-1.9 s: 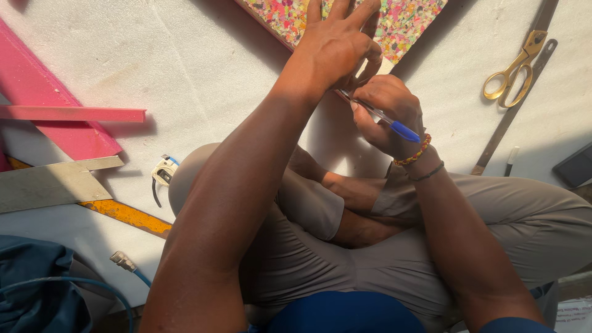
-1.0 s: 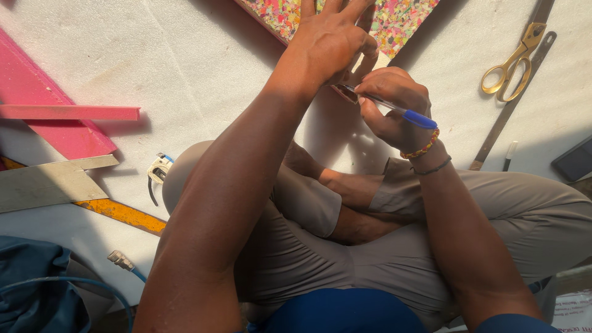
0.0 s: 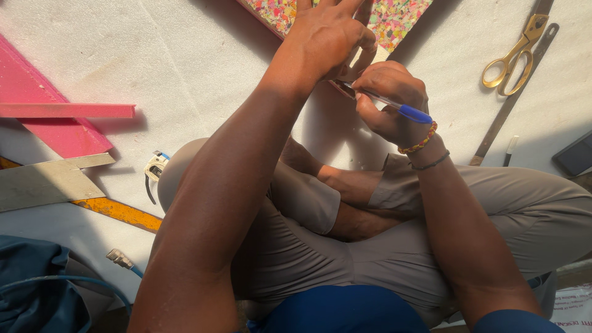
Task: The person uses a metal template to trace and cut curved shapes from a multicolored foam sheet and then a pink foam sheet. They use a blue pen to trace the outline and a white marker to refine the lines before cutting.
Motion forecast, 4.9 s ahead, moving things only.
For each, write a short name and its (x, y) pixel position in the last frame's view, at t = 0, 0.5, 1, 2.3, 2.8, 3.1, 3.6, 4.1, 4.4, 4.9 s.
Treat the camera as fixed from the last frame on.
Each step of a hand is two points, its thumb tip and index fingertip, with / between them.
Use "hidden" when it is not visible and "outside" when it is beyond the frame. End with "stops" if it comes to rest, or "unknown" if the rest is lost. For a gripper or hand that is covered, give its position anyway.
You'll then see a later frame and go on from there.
blue-capped ballpoint pen: (387, 102) (389, 100) (391, 100) (394, 98) (476, 70) (446, 77) (426, 81) (429, 87) outside (462, 11)
quarter-circle metal template: (361, 60) (360, 61) (358, 61) (356, 62) (344, 69) (264, 15) outside outside outside (296, 137)
multicolored foam sheet: (350, 17) (350, 17) (350, 17) (350, 17) (350, 17) (350, 17) (350, 17) outside outside outside
left hand: (341, 78)/(361, 64) (341, 77)/(361, 62) (344, 71)/(366, 55) (343, 65)/(361, 59) (331, 52)/(349, 33) unknown
right hand: (362, 95)/(358, 86) (365, 95)/(360, 87) (366, 95)/(361, 89) (368, 93)/(363, 87) (470, 43)/(460, 28) (440, 51)/(438, 40) (405, 62)/(431, 44) (412, 75)/(455, 55) outside (439, 5)/outside

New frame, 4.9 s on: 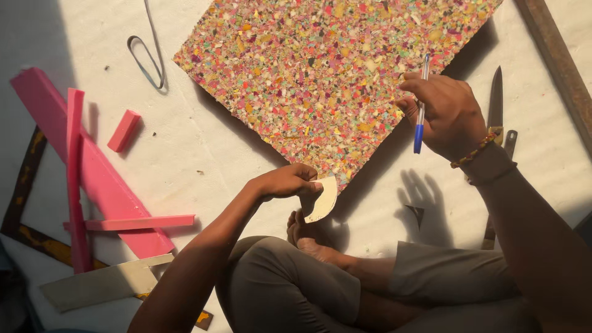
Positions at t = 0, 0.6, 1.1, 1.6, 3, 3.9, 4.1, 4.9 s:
blue-capped ballpoint pen: (422, 105) (464, 179) (424, 173) (398, 159) (402, 155) (399, 157) (401, 155) (374, 199)
quarter-circle metal template: (322, 199) (341, 164) (351, 154) (357, 155) (361, 154) (359, 156) (359, 158) (353, 165)
multicolored foam sheet: (333, 51) (331, 124) stops
left hand: (320, 184)/(306, 189) (326, 161)/(342, 150) (326, 160)/(324, 146) (333, 167)/(332, 163) (334, 161)/(348, 136) (340, 160)/(349, 140) (340, 168)/(356, 148) (343, 164)/(344, 164)
right hand: (405, 103)/(412, 89) (441, 166)/(439, 156) (406, 167)/(407, 153) (378, 162)/(383, 149) (384, 156)/(385, 144) (381, 154)/(382, 144) (381, 155)/(383, 146) (352, 194)/(344, 186)

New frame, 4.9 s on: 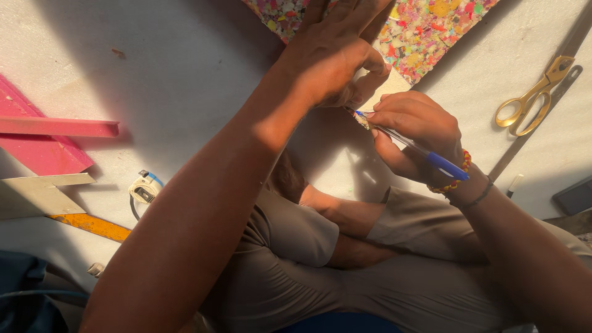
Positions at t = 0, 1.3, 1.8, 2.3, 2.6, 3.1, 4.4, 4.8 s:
blue-capped ballpoint pen: (410, 144) (423, 145) (445, 136) (455, 128) (463, 121) (472, 101) (466, 104) (450, 127)
left hand: (365, 85)/(367, 86) (351, 101)/(378, 81) (354, 99)/(380, 79) (352, 101)/(375, 84) (353, 102)/(375, 87) (350, 102)/(373, 85) (350, 87)/(372, 74) (353, 82)/(373, 70)
right hand: (376, 132)/(372, 119) (387, 129)/(383, 119) (402, 125)/(398, 117) (411, 119)/(407, 112) (417, 114)/(413, 106) (424, 100)/(425, 94) (421, 99)/(422, 92) (406, 116)/(406, 107)

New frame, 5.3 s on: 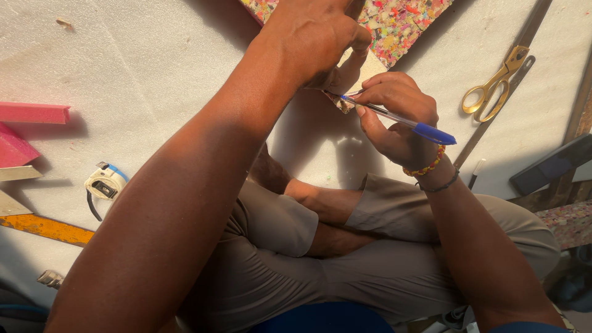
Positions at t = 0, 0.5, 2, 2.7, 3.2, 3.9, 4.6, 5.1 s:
blue-capped ballpoint pen: (398, 119) (401, 119) (406, 115) (397, 119) (383, 119) (395, 118) (415, 108) (419, 107)
quarter-circle metal template: (357, 70) (358, 72) (360, 69) (358, 68) (360, 65) (358, 66) (352, 72) (347, 77)
left hand: (338, 58)/(351, 52) (333, 66)/(351, 54) (332, 64)/(352, 51) (336, 62)/(354, 49) (336, 73)/(357, 49) (348, 52)/(355, 43) (321, 80)/(347, 59) (320, 85)/(342, 69)
right hand: (363, 109)/(359, 102) (368, 109)/(365, 104) (371, 106)/(370, 100) (360, 109)/(358, 102) (352, 108)/(350, 100) (362, 107)/(360, 101) (375, 104)/(373, 99) (380, 100)/(380, 96)

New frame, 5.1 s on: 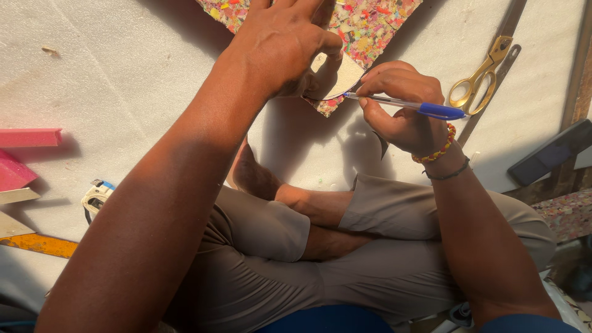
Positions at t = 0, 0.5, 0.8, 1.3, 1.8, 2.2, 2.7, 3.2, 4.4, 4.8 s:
blue-capped ballpoint pen: (404, 104) (419, 94) (419, 94) (415, 98) (406, 113) (394, 112) (401, 110) (382, 118) (389, 117) (387, 118)
left hand: (307, 85)/(327, 68) (309, 83)/(329, 69) (306, 89)/(328, 71) (307, 86)/(329, 70) (313, 76)/(333, 65) (318, 76)/(333, 65) (319, 76)/(333, 64) (320, 72)/(336, 63) stops
right hand: (366, 97)/(365, 93) (377, 91)/(378, 88) (377, 91)/(377, 86) (378, 92)/(378, 89) (366, 106)/(365, 101) (357, 108)/(356, 102) (363, 106)/(361, 100) (346, 116)/(342, 107) (352, 115)/(349, 109) (350, 115)/(348, 107)

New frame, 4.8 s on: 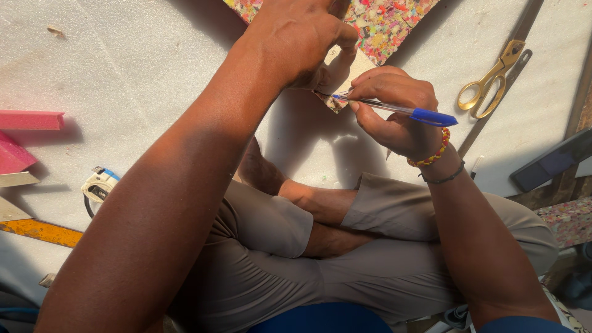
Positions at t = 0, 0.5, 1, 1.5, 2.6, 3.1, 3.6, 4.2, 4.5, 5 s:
blue-capped ballpoint pen: (394, 108) (383, 109) (373, 112) (372, 111) (370, 110) (368, 112) (412, 108) (527, 92) (565, 92) (458, 83)
quarter-circle metal template: (346, 70) (345, 68) (346, 67) (347, 65) (345, 65) (344, 67) (345, 67) (357, 68) (298, 39) (196, 50)
left hand: (324, 61)/(339, 53) (322, 62)/(341, 48) (320, 75)/(342, 53) (319, 75)/(343, 52) (321, 79)/(342, 53) (317, 81)/(341, 53) (327, 57)/(344, 48) (356, 54)/(368, 42) (284, 25)/(292, 10) (168, 39)/(181, 36)
right hand: (355, 106)/(353, 98) (345, 106)/(344, 97) (336, 105)/(335, 95) (336, 103)/(335, 94) (337, 103)/(335, 95) (334, 105)/(333, 96) (374, 99)/(373, 91) (517, 46)/(517, 39) (560, 44)/(560, 32) (458, 65)/(454, 52)

